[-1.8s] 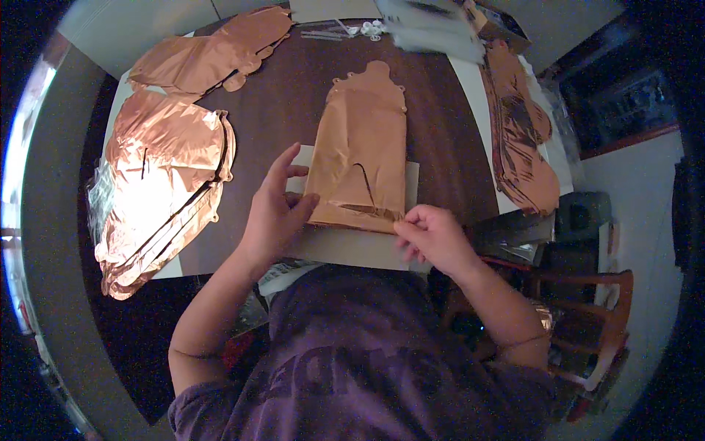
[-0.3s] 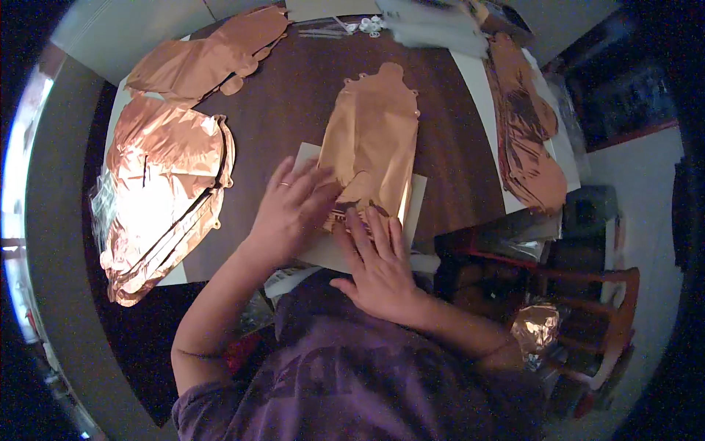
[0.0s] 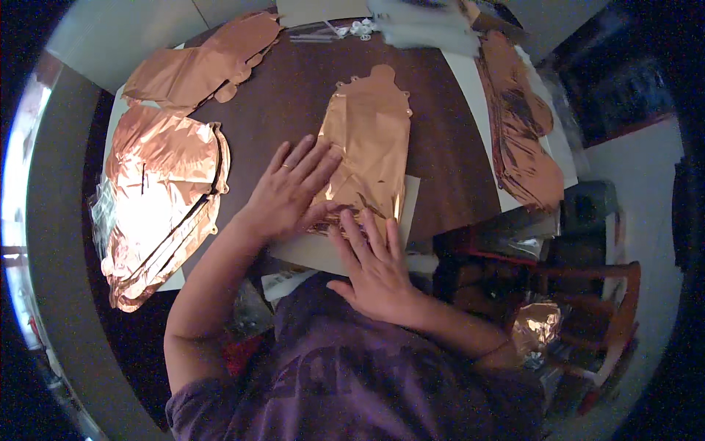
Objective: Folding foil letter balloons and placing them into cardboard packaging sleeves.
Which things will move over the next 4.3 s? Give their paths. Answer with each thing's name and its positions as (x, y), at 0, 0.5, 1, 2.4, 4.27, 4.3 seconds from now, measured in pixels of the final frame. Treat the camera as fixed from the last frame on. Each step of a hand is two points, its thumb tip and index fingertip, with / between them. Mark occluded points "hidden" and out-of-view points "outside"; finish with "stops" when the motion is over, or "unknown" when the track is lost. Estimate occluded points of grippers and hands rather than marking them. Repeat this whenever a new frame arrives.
rose-gold foil letter A balloon: (366, 157) (377, 206) (369, 220) (386, 353) (369, 210) (368, 211)
cardboard packaging card with hang slot: (347, 218) (366, 266) (370, 269) (384, 343) (365, 224) (364, 225)
left hand: (333, 206)/(336, 155) (357, 266)/(349, 212) (330, 234)/(302, 180) (318, 365)/(312, 349) (369, 238)/(367, 174) (369, 239)/(367, 175)
right hand: (331, 285)/(335, 229) (429, 253)/(428, 251) (419, 259)/(408, 240) (452, 358)/(460, 342) (438, 236)/(441, 234) (445, 232)/(450, 227)

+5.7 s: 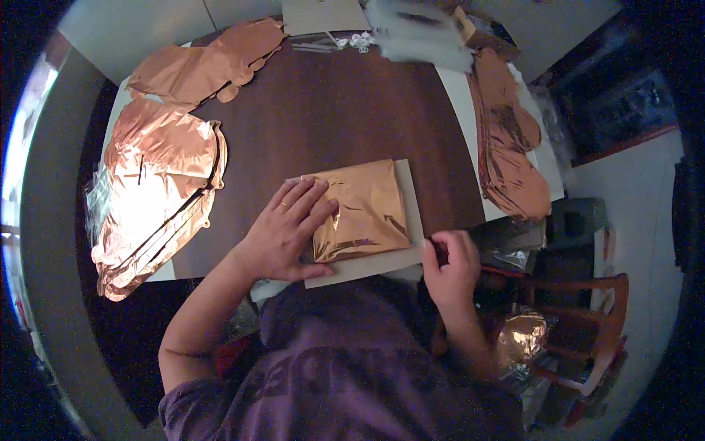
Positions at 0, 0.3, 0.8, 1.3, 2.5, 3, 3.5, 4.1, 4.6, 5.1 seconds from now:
rose-gold foil letter A balloon: (357, 212) (358, 208) (357, 194) (356, 204) (342, 207) (345, 211) (344, 211) (340, 213) (344, 219) (344, 217)
cardboard packaging card with hang slot: (356, 223) (358, 219) (404, 255) (390, 146) (336, 214) (334, 216) (333, 214) (329, 213) (332, 221) (332, 219)
left hand: (330, 268)/(334, 199) (329, 262)/(334, 199) (318, 226)/(329, 202) (312, 231)/(327, 208) (318, 253)/(318, 213) (331, 239)/(321, 185) (336, 218)/(326, 166) (339, 179)/(324, 165) (344, 183)/(332, 170) (343, 179)/(330, 167)
right hand: (428, 241)/(437, 237) (433, 234)/(444, 227) (465, 272)/(456, 267) (436, 177)/(439, 182) (378, 165)/(378, 173) (367, 158)/(371, 159) (395, 220)/(409, 225) (390, 234)/(399, 245) (391, 232)/(388, 234) (385, 221)/(378, 215)

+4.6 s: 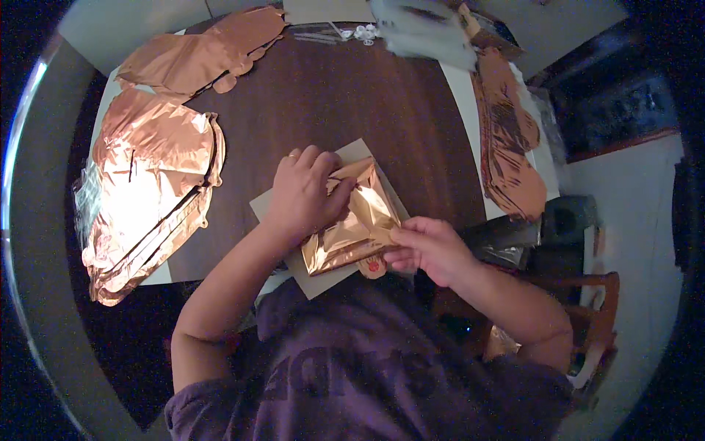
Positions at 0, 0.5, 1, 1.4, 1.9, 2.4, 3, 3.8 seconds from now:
rose-gold foil letter A balloon: (347, 217) (346, 215) (350, 214) (352, 216) (348, 211) (336, 212) (325, 215) (315, 213)
cardboard packaging card with hang slot: (334, 218) (334, 216) (341, 218) (341, 218) (334, 214) (326, 214) (320, 216) (319, 210)
left hand: (347, 180)/(335, 166) (347, 176)/(332, 163) (368, 172)/(352, 167) (360, 167)/(351, 161) (347, 157)/(327, 148) (318, 165)/(311, 156) (297, 181)/(287, 178) (328, 230)/(301, 173)
right hand: (395, 230)/(390, 232) (388, 219)/(380, 212) (380, 207)/(372, 198) (382, 206)/(372, 195) (374, 202)/(366, 189) (363, 193)/(355, 185) (351, 192)/(341, 181) (347, 196)/(341, 165)

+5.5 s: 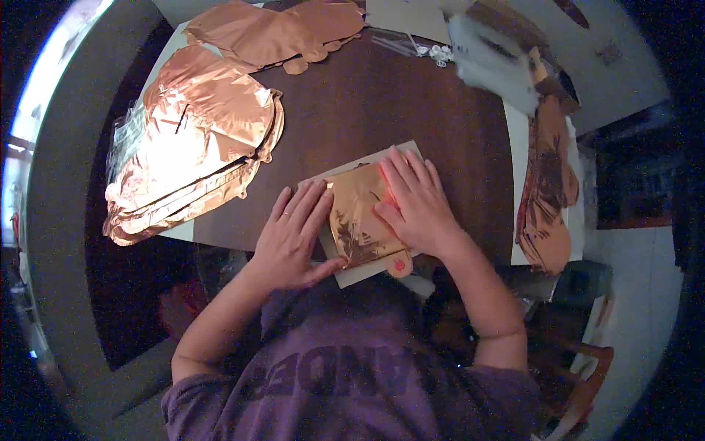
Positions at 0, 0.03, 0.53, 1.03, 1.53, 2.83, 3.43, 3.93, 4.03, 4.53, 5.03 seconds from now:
rose-gold foil letter A balloon: (360, 215) (359, 216) (378, 224) (377, 223) (378, 224) stops
cardboard packaging card with hang slot: (367, 213) (367, 214) (382, 221) stops
left hand: (338, 259)/(325, 189) (339, 259)/(328, 188) (355, 240)/(364, 181) (347, 226)/(357, 174) (347, 227)/(358, 174) (365, 242)/(372, 183) (387, 249)/(372, 183) stops
right hand: (379, 206)/(389, 158) (382, 207)/(392, 160) (402, 218)/(414, 175) (407, 214)/(418, 175) (408, 224)/(420, 181) (459, 190)/(454, 178) (433, 191)/(429, 182) (434, 200)/(433, 189) (435, 197)/(433, 187) (436, 190)/(435, 185) (432, 192)/(429, 194)

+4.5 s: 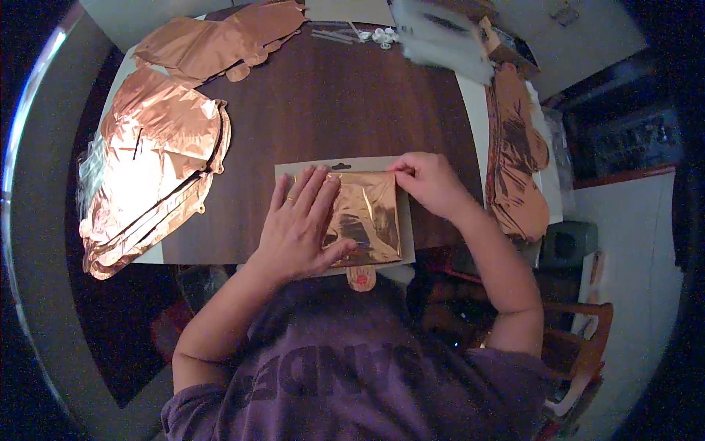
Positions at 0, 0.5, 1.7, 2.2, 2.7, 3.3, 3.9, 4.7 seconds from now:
rose-gold foil letter A balloon: (346, 219) (345, 219) (344, 218) (344, 218) (347, 220) (346, 218) (348, 219) (358, 213)
right hand: (395, 174)/(393, 169) (391, 176)/(389, 179) (398, 208)/(399, 179) (375, 225)/(391, 175) (406, 259)/(408, 270) (408, 246)/(395, 260) (391, 245)/(387, 248) (410, 230)/(407, 214)

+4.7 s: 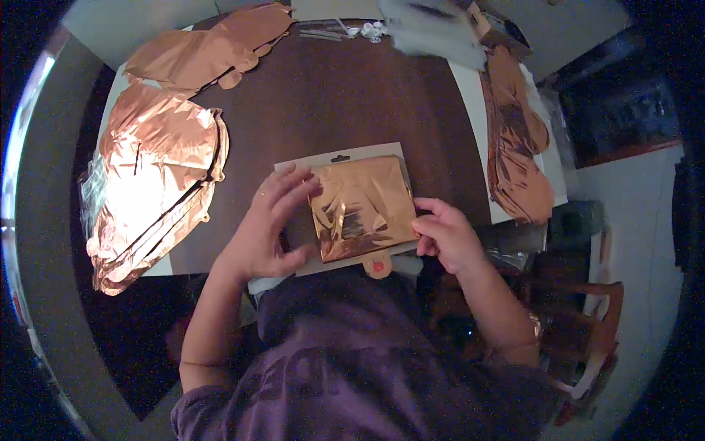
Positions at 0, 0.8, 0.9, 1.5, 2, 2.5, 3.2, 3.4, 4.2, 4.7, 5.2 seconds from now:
rose-gold foil letter A balloon: (361, 208) (357, 204) (356, 204) (413, 62) (343, 146) (343, 147) (353, 150) (356, 147) (355, 150) (358, 152) (360, 154)
cardboard packaging card with hang slot: (347, 209) (345, 206) (345, 205) (348, 189) (311, 196) stops
left hand: (315, 247)/(311, 175) (324, 254)/(320, 189) (324, 251)/(320, 187) (321, 237)/(316, 179) (293, 205)/(282, 174) (325, 176)/(300, 132) (330, 163)/(314, 119) (327, 163)/(315, 118) (352, 156)/(326, 113) (350, 150)/(326, 108) unknown
right hand: (414, 221)/(410, 205) (401, 254)/(407, 220) (395, 249)/(405, 220) (420, 81)/(418, 69) (334, 218)/(337, 187) (410, 160)/(410, 139) (364, 104)/(367, 93) (363, 58)/(372, 52) (308, 72)/(341, 37) (321, 62)/(347, 37) (320, 75)/(342, 55)

